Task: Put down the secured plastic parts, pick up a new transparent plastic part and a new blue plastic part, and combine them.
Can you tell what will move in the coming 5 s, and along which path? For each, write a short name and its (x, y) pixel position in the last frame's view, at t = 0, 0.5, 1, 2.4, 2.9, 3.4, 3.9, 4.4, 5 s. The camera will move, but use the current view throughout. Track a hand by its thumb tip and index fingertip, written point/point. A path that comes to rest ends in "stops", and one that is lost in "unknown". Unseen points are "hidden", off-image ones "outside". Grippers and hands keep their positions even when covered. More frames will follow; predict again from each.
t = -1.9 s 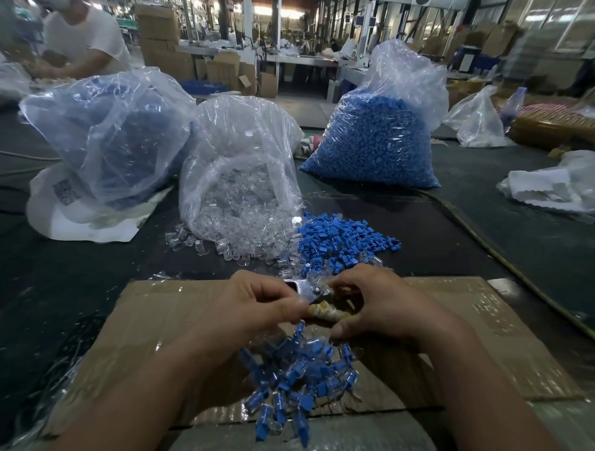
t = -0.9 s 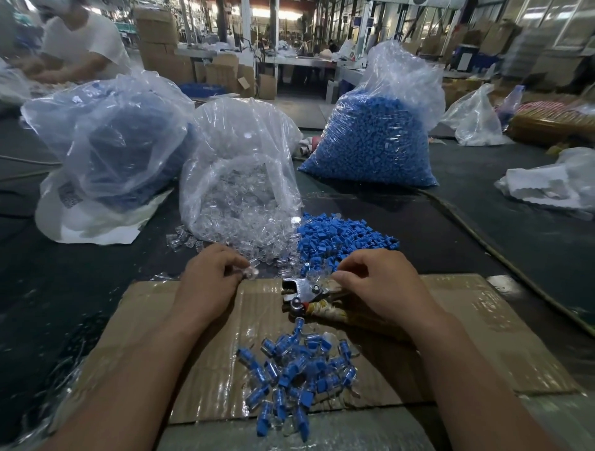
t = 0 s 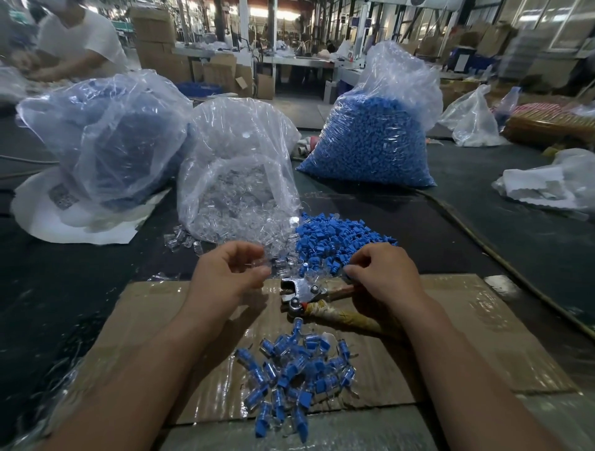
metal pliers with taped handle: (326, 309) (326, 309) (326, 309) (326, 309) (326, 309) (326, 309) (326, 309) (325, 309) (326, 286)
transparent plastic part: (263, 263) (277, 266) (280, 266) (287, 273) (291, 274) (288, 279) (285, 282) (277, 271) (271, 267)
small blue plastic part: hidden hidden (337, 256) (294, 273) (297, 272) (293, 280) (288, 278) (278, 266) (270, 261)
left hand: (267, 270)/(266, 253) (278, 280)/(283, 259) (280, 280)/(281, 262) (286, 279)/(288, 269) (288, 284)/(295, 272) (289, 288)/(294, 277) (286, 285)/(289, 278) (273, 274)/(274, 269) (268, 269)/(270, 264)
right hand: (341, 264)/(346, 263) (343, 267)/(341, 268) (337, 257)/(345, 259) (290, 286)/(280, 256) (296, 275)/(288, 255) (294, 283)/(284, 262) (303, 277)/(303, 249) (341, 335)/(331, 280) (342, 291)/(340, 283)

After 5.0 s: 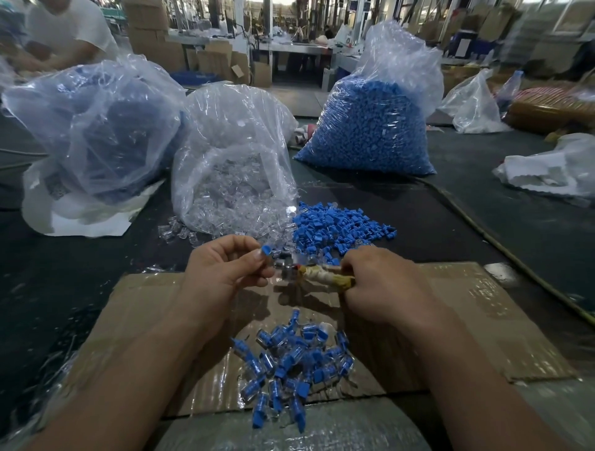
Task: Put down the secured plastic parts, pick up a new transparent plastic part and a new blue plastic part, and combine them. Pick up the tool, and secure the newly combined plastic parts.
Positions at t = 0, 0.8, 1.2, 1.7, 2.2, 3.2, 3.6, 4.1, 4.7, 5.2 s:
metal pliers with taped handle: (324, 275) (311, 261) (311, 261) (308, 264) (306, 265) (319, 298) (321, 299) (313, 299) stops
transparent plastic part: (267, 257) (264, 247) (264, 245) (263, 248) (261, 246) hidden hidden hidden hidden hidden
small blue plastic part: (266, 250) (257, 245) (257, 242) (256, 245) (254, 244) hidden hidden hidden hidden hidden
transparent plastic part: hidden hidden hidden hidden hidden hidden hidden (258, 253) (268, 256) (274, 260)
small blue plastic part: hidden hidden hidden hidden hidden hidden hidden hidden (327, 264) (297, 251)
left hand: (263, 258)/(265, 253) (261, 251)/(262, 246) (261, 249)/(260, 244) (262, 248)/(259, 248) (255, 250)/(257, 248) (236, 249)/(239, 231) (239, 259)/(234, 250) (259, 247)/(254, 262) (265, 262)/(266, 254) (272, 261)/(271, 257)
right hand: (340, 281)/(337, 272) (307, 274)/(313, 260) (307, 275)/(311, 260) (306, 280)/(307, 266) (308, 281)/(304, 263) (310, 316)/(312, 263) (317, 283)/(325, 261) (343, 243)/(338, 241) (326, 256)/(325, 260) (298, 257)/(301, 255)

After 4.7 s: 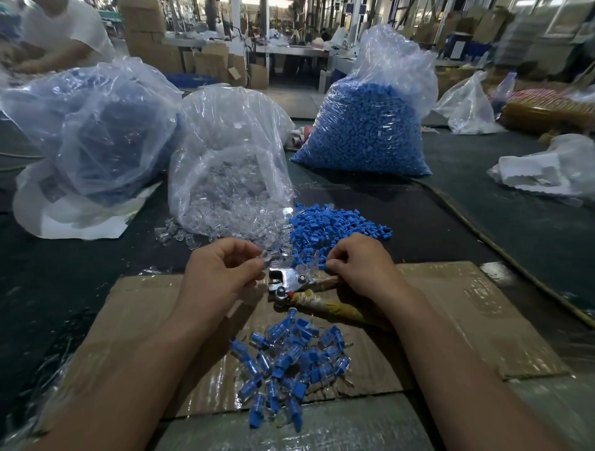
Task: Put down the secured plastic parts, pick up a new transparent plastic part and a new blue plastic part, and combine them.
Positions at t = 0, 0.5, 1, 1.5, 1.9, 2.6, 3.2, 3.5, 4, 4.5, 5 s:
transparent plastic part: (265, 258) (271, 261) (280, 266) (282, 266) (277, 265) (282, 270) (281, 275) (280, 274) (282, 275) (271, 264) (270, 265)
small blue plastic part: (324, 265) (294, 252) (285, 262) (286, 261) (287, 264) (287, 269) (287, 275) (286, 274) (287, 275) (271, 259) (271, 259)
left hand: (262, 263)/(264, 255) (269, 262)/(268, 259) (280, 270)/(280, 261) (286, 273)/(287, 267) (285, 273)/(279, 267) (281, 280)/(281, 270) (285, 282)/(289, 273) (284, 281)/(288, 273) (286, 282)/(290, 273) (267, 267)/(269, 263) (265, 267)/(266, 260)
right hand: (323, 257)/(322, 261) (295, 259)/(298, 257) (279, 264)/(289, 270) (278, 265)/(288, 266) (270, 271)/(269, 257) (287, 274)/(281, 250) (286, 279)/(276, 261) (285, 279)/(276, 260) (287, 279)/(280, 261) (335, 306)/(328, 263) (327, 293)/(327, 283)

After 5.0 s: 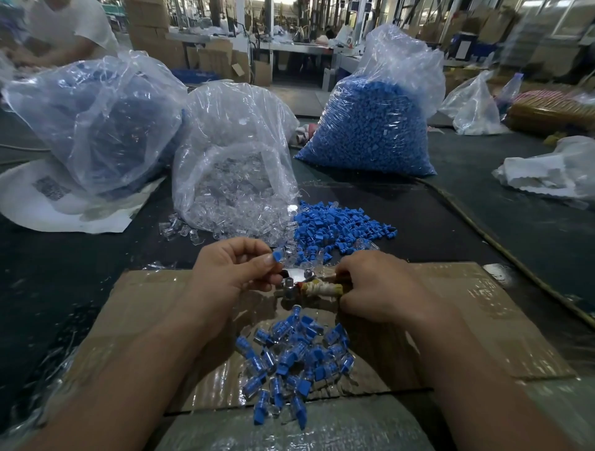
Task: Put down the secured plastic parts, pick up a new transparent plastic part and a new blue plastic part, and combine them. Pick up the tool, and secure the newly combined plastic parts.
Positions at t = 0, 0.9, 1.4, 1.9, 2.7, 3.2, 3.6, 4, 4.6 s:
metal pliers with taped handle: (324, 288) (321, 260) (314, 263) (314, 261) (326, 293) (327, 297) (318, 297) stops
transparent plastic part: (276, 261) (273, 245) (269, 245) (268, 244) hidden hidden hidden hidden hidden
small blue plastic part: (277, 256) (268, 244) (263, 243) (261, 243) hidden hidden hidden hidden hidden
transparent plastic part: hidden hidden hidden hidden hidden hidden (257, 256) (275, 257) (278, 259)
left hand: (272, 264)/(273, 257) (267, 247)/(266, 243) (266, 246)/(265, 244) (261, 246)/(262, 242) (299, 287)/(301, 288) (260, 264)/(269, 252) (253, 256)/(269, 245) (273, 261)/(273, 256) (273, 261)/(273, 257)
right hand: (332, 291)/(332, 281) (321, 271)/(322, 256) (316, 275)/(315, 265) (319, 274)/(312, 262) (315, 319)/(321, 269) (322, 279)/(331, 263) (332, 251)/(331, 249) (321, 255)/(321, 245) (333, 245)/(333, 229)

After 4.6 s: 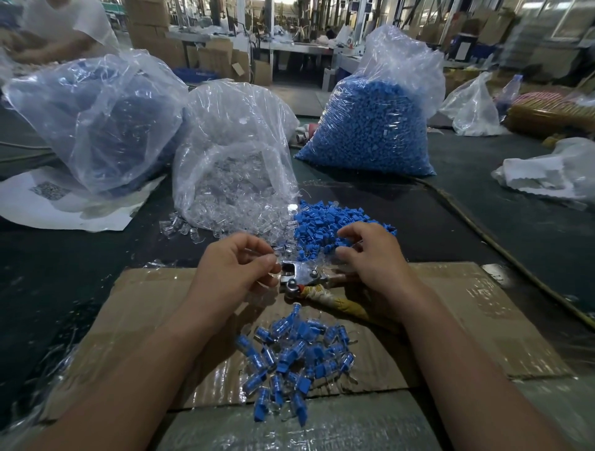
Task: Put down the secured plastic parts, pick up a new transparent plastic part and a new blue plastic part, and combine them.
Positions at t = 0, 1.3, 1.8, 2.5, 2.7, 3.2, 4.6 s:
metal pliers with taped handle: (325, 295) (325, 295) (325, 295) (325, 295) (325, 295) (323, 293) (318, 257)
transparent plastic part: (278, 258) (284, 265) (285, 265) (288, 269) (287, 269) (273, 256) (270, 242)
small blue plastic part: hidden (289, 259) (291, 264) (294, 269) (292, 266) (274, 249) (265, 239)
left hand: (273, 260)/(273, 255) (286, 266)/(287, 259) (286, 269)/(284, 263) (292, 274)/(292, 270) (288, 272)/(288, 268) (270, 255)/(268, 252) (263, 242)/(265, 241)
right hand: (333, 244)/(333, 228) (280, 269)/(284, 258) (284, 275)/(278, 249) (290, 273)/(285, 253) (286, 276)/(285, 250) (340, 327)/(325, 264) (316, 269)/(307, 242)

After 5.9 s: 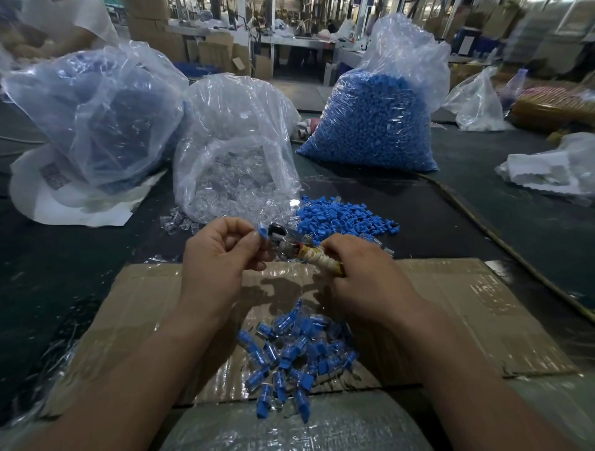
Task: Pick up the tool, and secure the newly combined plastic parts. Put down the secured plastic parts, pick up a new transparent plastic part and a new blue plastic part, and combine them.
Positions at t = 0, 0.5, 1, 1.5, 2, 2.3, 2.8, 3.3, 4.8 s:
metal pliers with taped handle: (319, 258) (326, 285) (321, 292) stops
small blue plastic part: (262, 232) (309, 300) hidden hidden hidden hidden hidden hidden hidden
transparent plastic part: hidden hidden hidden (246, 251) (256, 239) (261, 240) (278, 248) (283, 257) (288, 265)
small blue plastic part: hidden hidden hidden hidden hidden hidden (337, 228) (290, 253) (292, 261)
left hand: (258, 234)/(262, 234) (307, 299)/(308, 287) (249, 244)/(255, 229) (251, 252)/(251, 237) (253, 238)/(256, 236) (256, 243)/(257, 233) (271, 251)/(273, 245) (285, 259)/(282, 251) (288, 268)/(286, 265)
right hand: (320, 269)/(314, 254) (308, 306)/(318, 271) (309, 310)/(317, 264) (337, 254)/(338, 255) (349, 240)/(350, 218) (339, 248)/(338, 240) (335, 225)/(336, 227) (290, 253)/(295, 257) (291, 269)/(288, 239)

